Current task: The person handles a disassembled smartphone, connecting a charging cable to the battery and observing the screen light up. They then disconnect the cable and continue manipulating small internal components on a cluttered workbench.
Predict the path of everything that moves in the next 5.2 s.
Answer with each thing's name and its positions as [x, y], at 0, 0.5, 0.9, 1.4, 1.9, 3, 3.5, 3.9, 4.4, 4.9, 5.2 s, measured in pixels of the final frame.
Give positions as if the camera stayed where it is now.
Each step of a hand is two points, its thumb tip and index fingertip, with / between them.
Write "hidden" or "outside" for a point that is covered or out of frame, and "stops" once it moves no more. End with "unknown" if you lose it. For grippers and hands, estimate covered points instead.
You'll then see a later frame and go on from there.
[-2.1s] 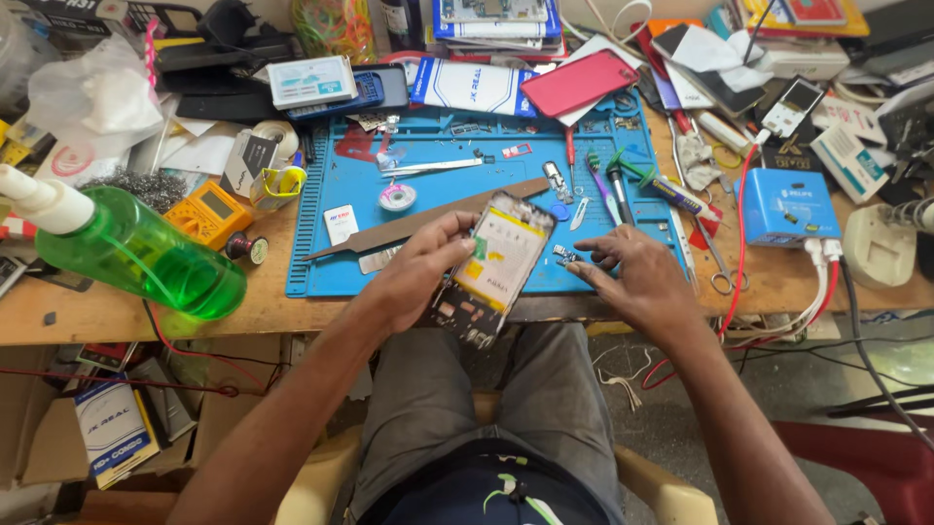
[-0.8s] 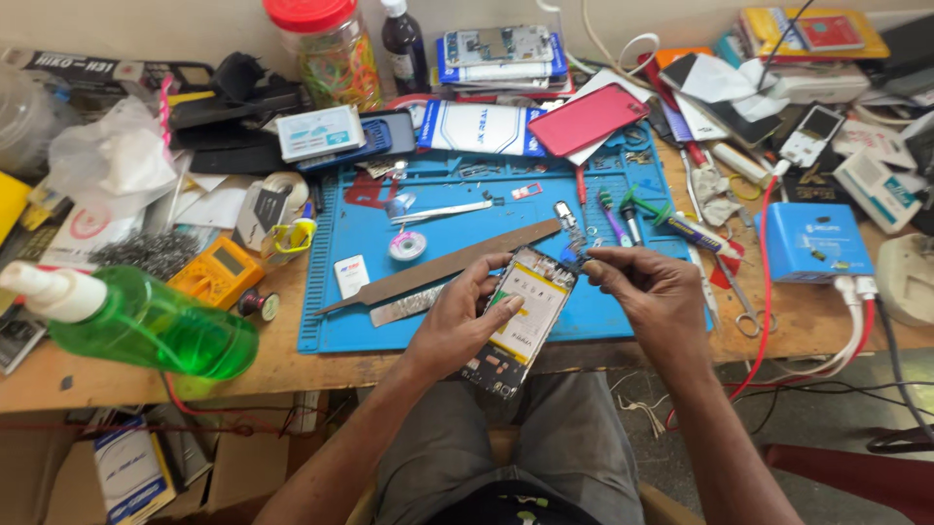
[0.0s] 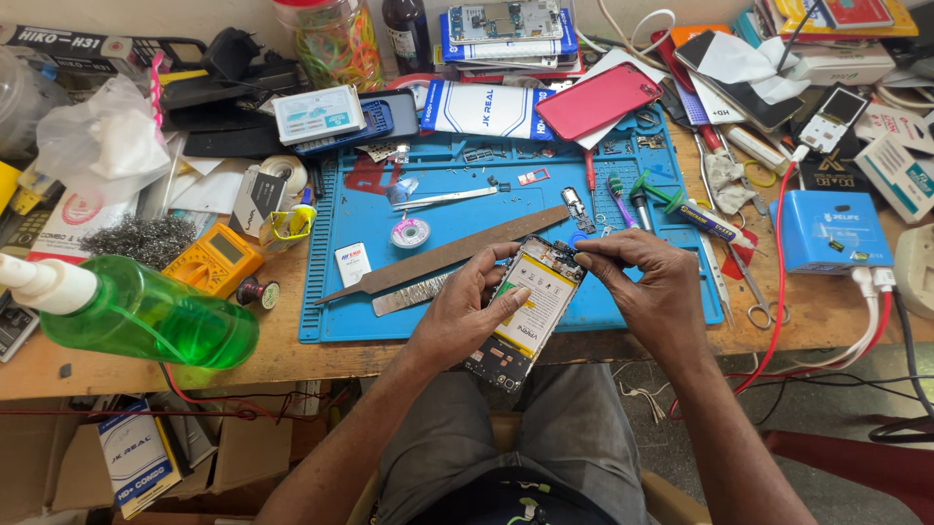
disassembled smartphone: [525, 314] [526, 314] [526, 314] [531, 311] [532, 311] [531, 312] [529, 311] [530, 312] [532, 338] stops
small blue charging-port board: [566, 255] [566, 256] [565, 256] [568, 256] [572, 256] [566, 254] [566, 255] [563, 256] [555, 278] stops
left hand: [526, 292]/[522, 252] [528, 293]/[524, 251] [529, 292]/[525, 252] [534, 290]/[528, 248] [535, 290]/[529, 249] [533, 291]/[526, 248] [532, 291]/[526, 249] [533, 291]/[526, 249] [542, 273]/[539, 273] [555, 270]/[540, 286] [546, 261]/[531, 289]
right hand: [583, 261]/[579, 242] [582, 261]/[577, 247] [581, 261]/[578, 245] [584, 256]/[582, 242] [584, 253]/[582, 237] [580, 260]/[581, 250] [584, 264]/[579, 250] [585, 266]/[580, 247] [569, 279]/[561, 263] [563, 289]/[559, 263] [564, 289]/[557, 265]

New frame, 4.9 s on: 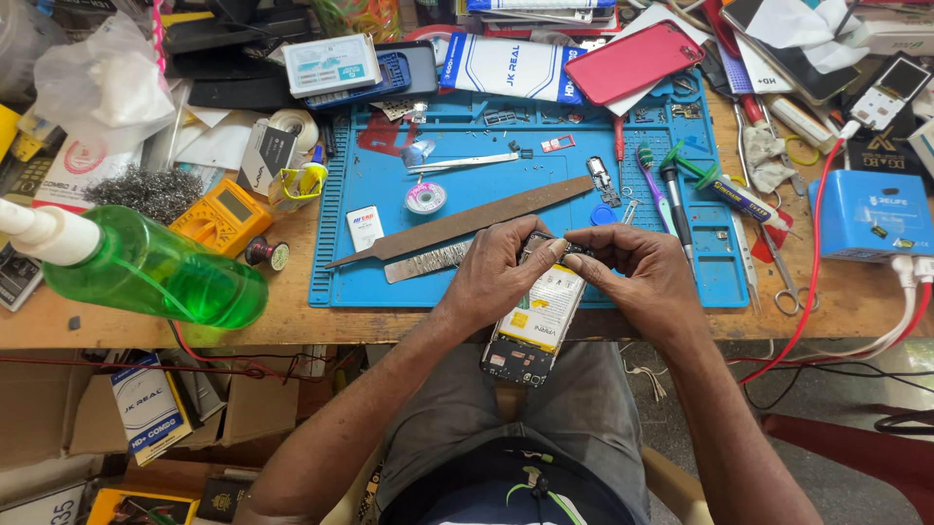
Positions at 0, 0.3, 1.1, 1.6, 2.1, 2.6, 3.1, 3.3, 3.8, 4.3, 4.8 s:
disassembled smartphone: [536, 309] [537, 312] [552, 322] [590, 388] [595, 426] [557, 454] [548, 449] [549, 450] [581, 444] [570, 428] [746, 517]
small blue charging-port board: [565, 248] [567, 249] [572, 277] [604, 387] [578, 403] [561, 413] [555, 405] [555, 410] hidden hidden hidden
white multi-head charging cable: [647, 375] [647, 375] [647, 375] [647, 375] [647, 375] [647, 375] [647, 375] [655, 375] [662, 379] [697, 380] [796, 383]
left hand: [565, 244]/[548, 260] [556, 234]/[538, 263] [574, 290]/[562, 282] [601, 397]/[601, 378] [595, 427]/[598, 413] [549, 414]/[549, 409] [546, 404]/[542, 404] [543, 410]/[542, 408] [584, 410]/[582, 409] [585, 399]/[585, 394] outside
right hand: [571, 264]/[569, 237] [572, 264]/[567, 239] [593, 291]/[590, 266] [619, 399]/[624, 367] [613, 434]/[618, 414] [752, 428]/[738, 428] [703, 397]/[712, 372] [676, 376]/[700, 345] [676, 366]/[715, 328] [690, 365]/[707, 352] outside/[868, 424]

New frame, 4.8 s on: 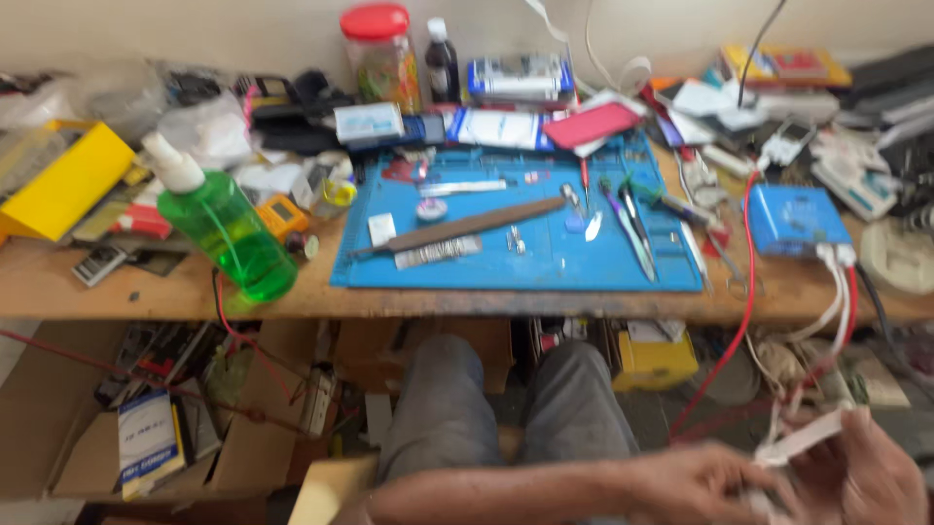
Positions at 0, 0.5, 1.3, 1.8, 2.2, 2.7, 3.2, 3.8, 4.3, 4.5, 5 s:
disassembled smartphone: [737, 508] [624, 441] outside outside outside outside outside outside outside outside outside
white multi-head charging cable: [801, 437] [673, 507] [742, 434] [738, 441] [732, 465] [733, 491] [724, 508] [721, 498] [704, 478] [658, 396] [665, 391]
left hand: [767, 522]/[778, 521] [662, 380]/[666, 379] outside outside outside outside outside outside outside outside outside
right hand: outside/[822, 382] outside outside/[758, 505] outside/[736, 520] outside outside outside outside outside outside/[692, 514] outside

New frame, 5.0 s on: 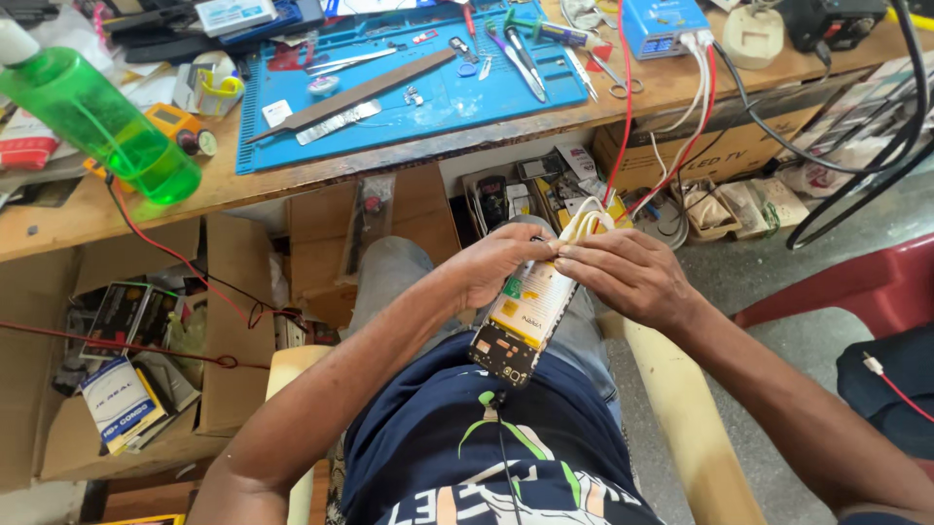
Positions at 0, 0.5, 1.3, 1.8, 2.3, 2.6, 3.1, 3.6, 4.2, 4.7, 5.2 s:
disassembled smartphone: [525, 314] [547, 290] [574, 175] [564, 183] [557, 181] [547, 190] [489, 176] [378, 139] [400, 162] [402, 162] [454, 151]
white multi-head charging cable: [587, 216] [587, 223] [550, 302] [549, 305] [546, 307] [547, 313] [546, 312] [526, 290] [497, 291] [499, 298] [478, 288]
left hand: [575, 245]/[577, 251] [546, 275]/[553, 221] [562, 244]/[556, 208] [563, 248]/[548, 214] [553, 253]/[538, 217] [552, 259]/[543, 225] [527, 237]/[518, 215] [417, 190]/[418, 176] [429, 201]/[431, 192] [450, 216]/[442, 193] [481, 219]/[473, 191]
right hand: [581, 276]/[561, 258] [594, 254]/[601, 234] [565, 239]/[575, 190] [564, 245]/[571, 196] [560, 257]/[572, 195] [558, 260]/[569, 195] [536, 263]/[532, 267] [513, 242]/[505, 229] [468, 221]/[478, 222] [477, 231]/[487, 236] [516, 221]/[514, 180]

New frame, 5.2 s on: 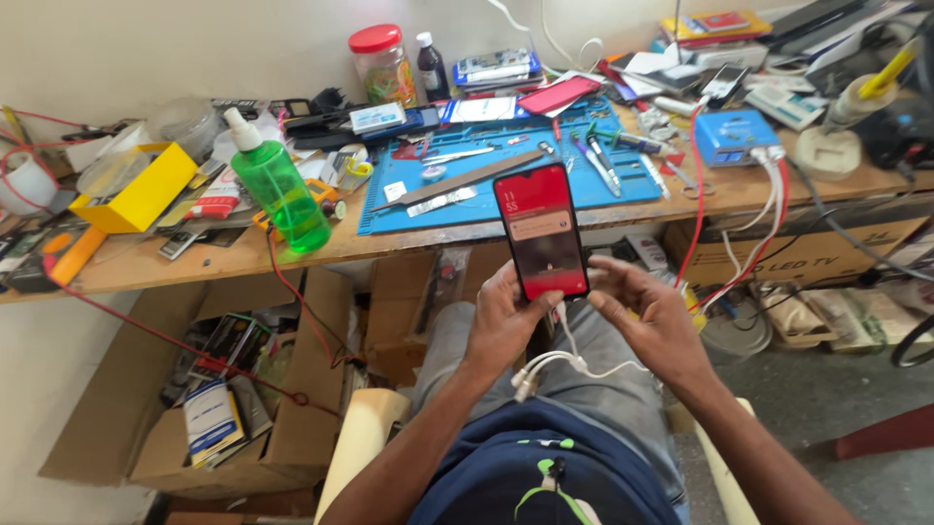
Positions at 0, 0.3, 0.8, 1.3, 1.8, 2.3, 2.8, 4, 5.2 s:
disassembled smartphone: [541, 233] [566, 247] [577, 251] [575, 252] [578, 249] [575, 250] [575, 252] [474, 134] [668, 246]
white multi-head charging cable: [552, 357] [558, 370] [559, 370] [562, 369] [561, 373] [565, 373] [565, 373] [762, 345] hidden
small loose circuit piece: [505, 186] [505, 186] [505, 186] [505, 186] [505, 186] [505, 186] [505, 186] hidden [529, 138]
left hand: [561, 293]/[555, 269] [574, 310]/[563, 279] [566, 313]/[559, 275] [570, 311]/[561, 280] [570, 311]/[559, 280] [573, 310]/[564, 283] [572, 311]/[561, 286] [505, 206]/[481, 194] [531, 139]/[529, 131]
right hand: [593, 299]/[593, 263] [592, 313]/[588, 288] [594, 313]/[592, 292] [595, 311]/[593, 292] [592, 319]/[590, 293] [592, 315]/[589, 288] [592, 318]/[589, 293] [763, 311]/[779, 269] [697, 257]/[694, 234]

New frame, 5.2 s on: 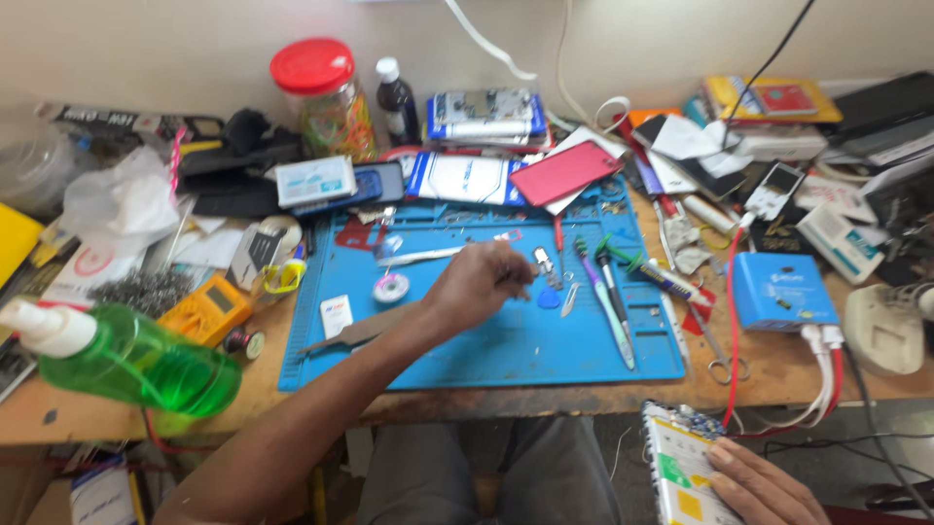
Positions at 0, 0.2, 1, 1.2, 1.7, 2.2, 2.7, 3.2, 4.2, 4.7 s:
disassembled smartphone: [686, 470] [687, 463] [532, 352] [529, 356] [570, 368] [648, 406] [722, 416] [663, 393] [513, 358] [477, 341]
small blue charging-port board: [689, 419] [685, 412] [582, 336] [576, 339] hidden hidden hidden hidden hidden [534, 338]
blue and white JK REAL box: [463, 178] [463, 178] [463, 178] [463, 178] [463, 178] [484, 175] [519, 366] [503, 361] [503, 361] [479, 355]
long rusty metal file: [372, 328] [372, 328] [372, 328] [372, 328] [372, 328] [372, 328] [372, 328] [439, 302] [420, 275] [420, 275]
flat strip wound with solder wire: [403, 340] [403, 340] [403, 340] [403, 340] [403, 340] [403, 340] [403, 340] [419, 329] [386, 315] [386, 315]
left hand: [528, 293]/[526, 280] [556, 214]/[557, 203] [397, 357]/[398, 323] [381, 356]/[395, 339] [440, 256]/[439, 248] [479, 173]/[480, 178] [525, 402]/[534, 385] [402, 342]/[413, 323] [474, 390]/[487, 316] [442, 381]/[437, 312]
right hand: [722, 502]/[723, 471] [722, 499]/[725, 467] [564, 386]/[540, 363] [558, 389]/[537, 368] [599, 396]/[585, 375] [660, 451]/[669, 424] [722, 473]/[718, 450] [693, 446]/[683, 443] [533, 415]/[529, 374] [550, 374]/[557, 328]

